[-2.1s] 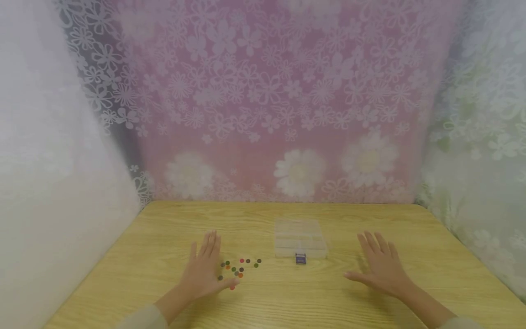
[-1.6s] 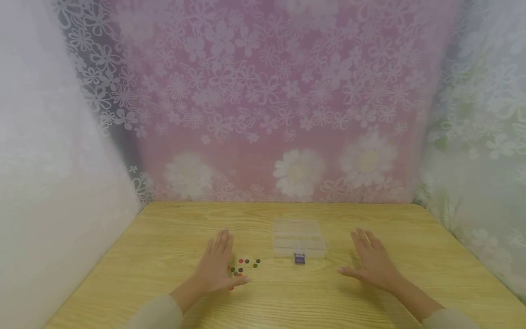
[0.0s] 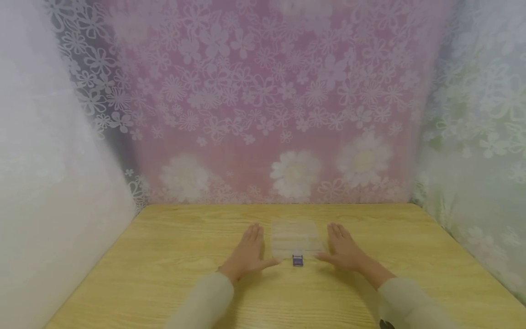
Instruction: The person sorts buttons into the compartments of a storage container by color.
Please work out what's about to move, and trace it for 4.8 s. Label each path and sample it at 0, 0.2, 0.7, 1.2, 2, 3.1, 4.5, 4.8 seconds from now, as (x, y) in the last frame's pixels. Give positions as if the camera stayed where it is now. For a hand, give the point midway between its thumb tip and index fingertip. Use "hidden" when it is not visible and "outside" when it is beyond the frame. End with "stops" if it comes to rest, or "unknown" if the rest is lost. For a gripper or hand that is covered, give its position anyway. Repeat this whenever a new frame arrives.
clear plastic compartment box with purple latch: (297, 240) (297, 240) (296, 240) (296, 241) (296, 240) (296, 243) (297, 252) (297, 254)
left hand: (276, 241) (278, 238) (282, 239) (284, 237) (285, 239) (285, 245) (286, 253) (285, 255)

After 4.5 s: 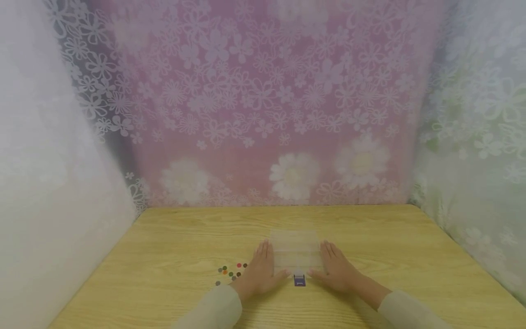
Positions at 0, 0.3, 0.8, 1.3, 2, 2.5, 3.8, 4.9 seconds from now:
clear plastic compartment box with purple latch: (297, 253) (296, 255) (297, 259) (296, 262) (295, 267) stops
right hand: (321, 255) (321, 257) (321, 261) (321, 265) (321, 271) (320, 271) unknown

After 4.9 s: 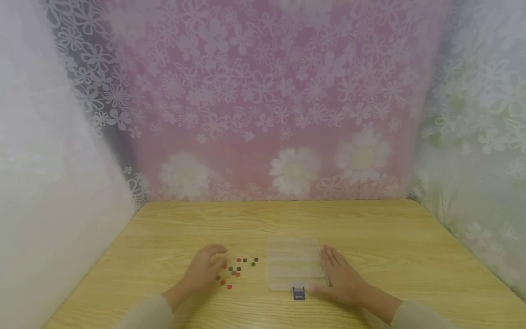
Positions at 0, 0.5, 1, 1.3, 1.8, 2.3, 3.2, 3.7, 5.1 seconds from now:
small gray button: (221, 265) (221, 265) (221, 265) (221, 265) (220, 264) (220, 263) (228, 260) (238, 259) (262, 259)
left hand: (234, 254) (227, 259) (227, 264) (226, 264) (226, 265) (225, 263) (234, 261) (244, 261) (267, 260)

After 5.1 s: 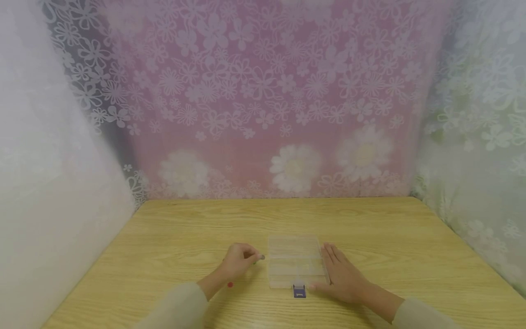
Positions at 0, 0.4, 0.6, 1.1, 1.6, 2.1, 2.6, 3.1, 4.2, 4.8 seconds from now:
small gray button: (262, 257) (271, 259) (277, 260) (281, 262) (281, 264) (280, 267) stops
left hand: (267, 258) (276, 259) (282, 259) (285, 261) (285, 264) (283, 261) (273, 255) (261, 252) (241, 257) (229, 266)

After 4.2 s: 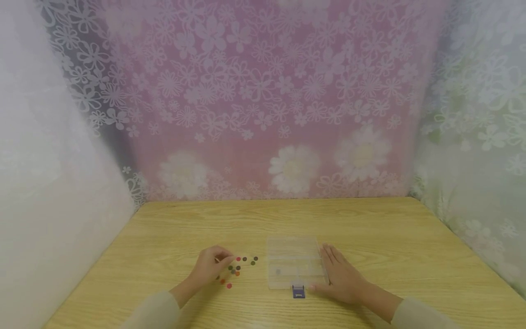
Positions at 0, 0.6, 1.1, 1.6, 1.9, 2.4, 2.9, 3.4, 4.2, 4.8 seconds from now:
small gray button: (218, 278) (218, 278) (218, 277) (218, 277) (218, 277) (218, 273) (225, 268) (234, 265) (244, 260) (255, 258)
left hand: (240, 258) (228, 268) (225, 275) (225, 275) (224, 276) (225, 273) (232, 268) (240, 264) (251, 260) (260, 258)

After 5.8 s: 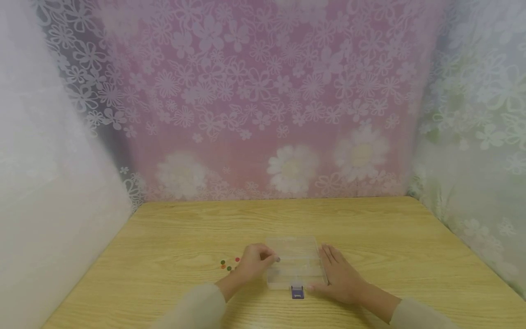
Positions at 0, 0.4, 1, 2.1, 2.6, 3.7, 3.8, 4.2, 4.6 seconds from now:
left hand: (283, 258) (288, 261) (288, 263) (280, 258) (271, 258) (248, 260) (247, 261) (241, 268) (240, 272)

